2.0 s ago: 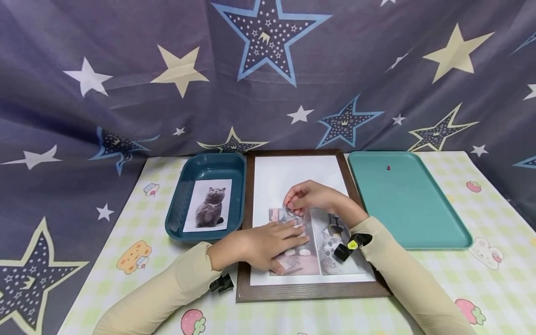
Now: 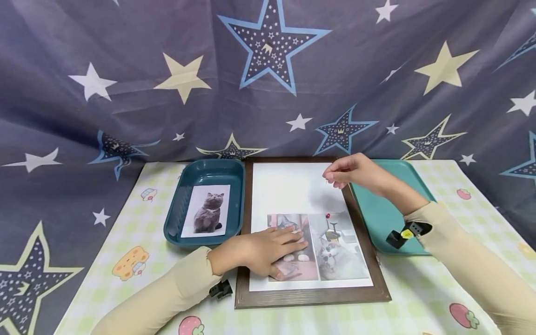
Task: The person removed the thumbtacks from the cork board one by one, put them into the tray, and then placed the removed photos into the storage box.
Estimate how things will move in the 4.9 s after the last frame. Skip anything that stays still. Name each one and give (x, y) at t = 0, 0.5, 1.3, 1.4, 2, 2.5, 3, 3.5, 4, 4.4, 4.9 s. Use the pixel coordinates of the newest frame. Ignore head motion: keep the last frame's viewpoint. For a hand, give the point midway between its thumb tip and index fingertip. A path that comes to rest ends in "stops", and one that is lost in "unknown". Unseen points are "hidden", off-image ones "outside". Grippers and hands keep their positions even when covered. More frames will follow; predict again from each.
red thumbtack: (325, 177) (348, 168) (367, 171) (368, 171) (370, 175) (371, 176) (369, 180) (368, 184) stops
right hand: (318, 177) (341, 168) (358, 170) (358, 170) (361, 173) (362, 174) (361, 179) (361, 183) stops

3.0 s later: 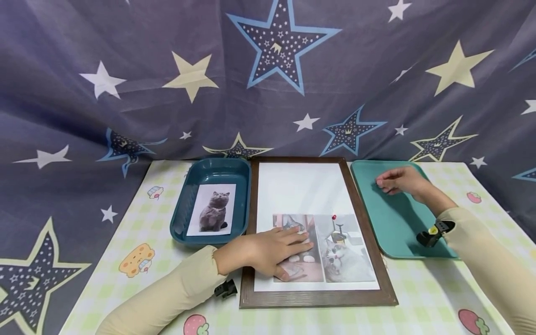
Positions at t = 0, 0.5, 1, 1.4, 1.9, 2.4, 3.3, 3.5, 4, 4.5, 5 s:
right hand: (368, 180) (368, 184) (369, 185) (368, 185) (368, 186) (368, 187) (368, 186) (367, 185) (368, 181) (354, 172) (321, 185)

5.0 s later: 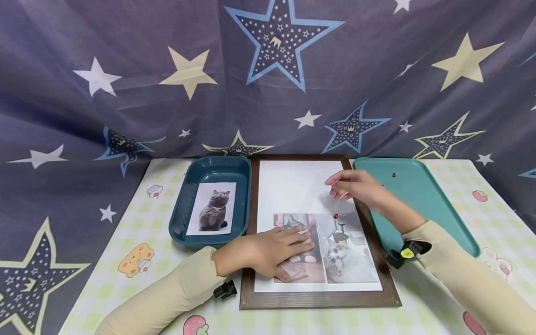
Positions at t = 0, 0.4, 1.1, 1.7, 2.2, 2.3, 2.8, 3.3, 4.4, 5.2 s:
pink photo of a grey and white cat: (298, 247) (298, 247) (298, 247) (299, 246) (298, 245) (298, 245) (298, 245) (298, 245) (290, 227) (272, 195)
right hand: (322, 184) (306, 200) (300, 204) (297, 206) (305, 214) (306, 215) (306, 223) (304, 221) (299, 204) (285, 176)

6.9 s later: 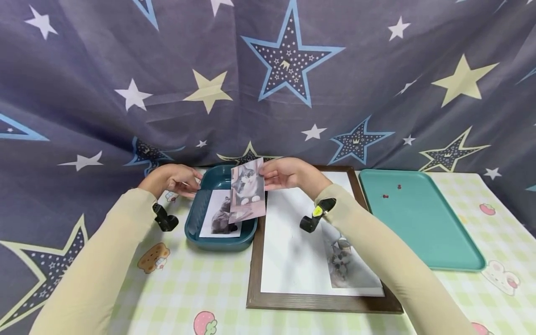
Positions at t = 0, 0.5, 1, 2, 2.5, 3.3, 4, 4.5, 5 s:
pink photo of a grey and white cat: (247, 191) (241, 195) (237, 199) (230, 202) (225, 205) stops
right hand: (254, 171) (246, 176) (241, 180) (239, 180) (234, 185) stops

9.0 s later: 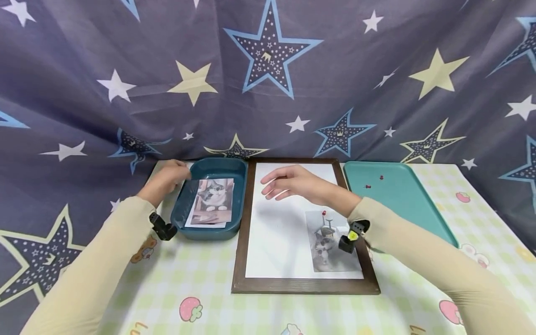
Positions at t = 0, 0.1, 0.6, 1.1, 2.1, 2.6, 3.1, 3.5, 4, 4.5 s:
right hand: (260, 184) (267, 184) (301, 182) (317, 187) (321, 208) (318, 214) stops

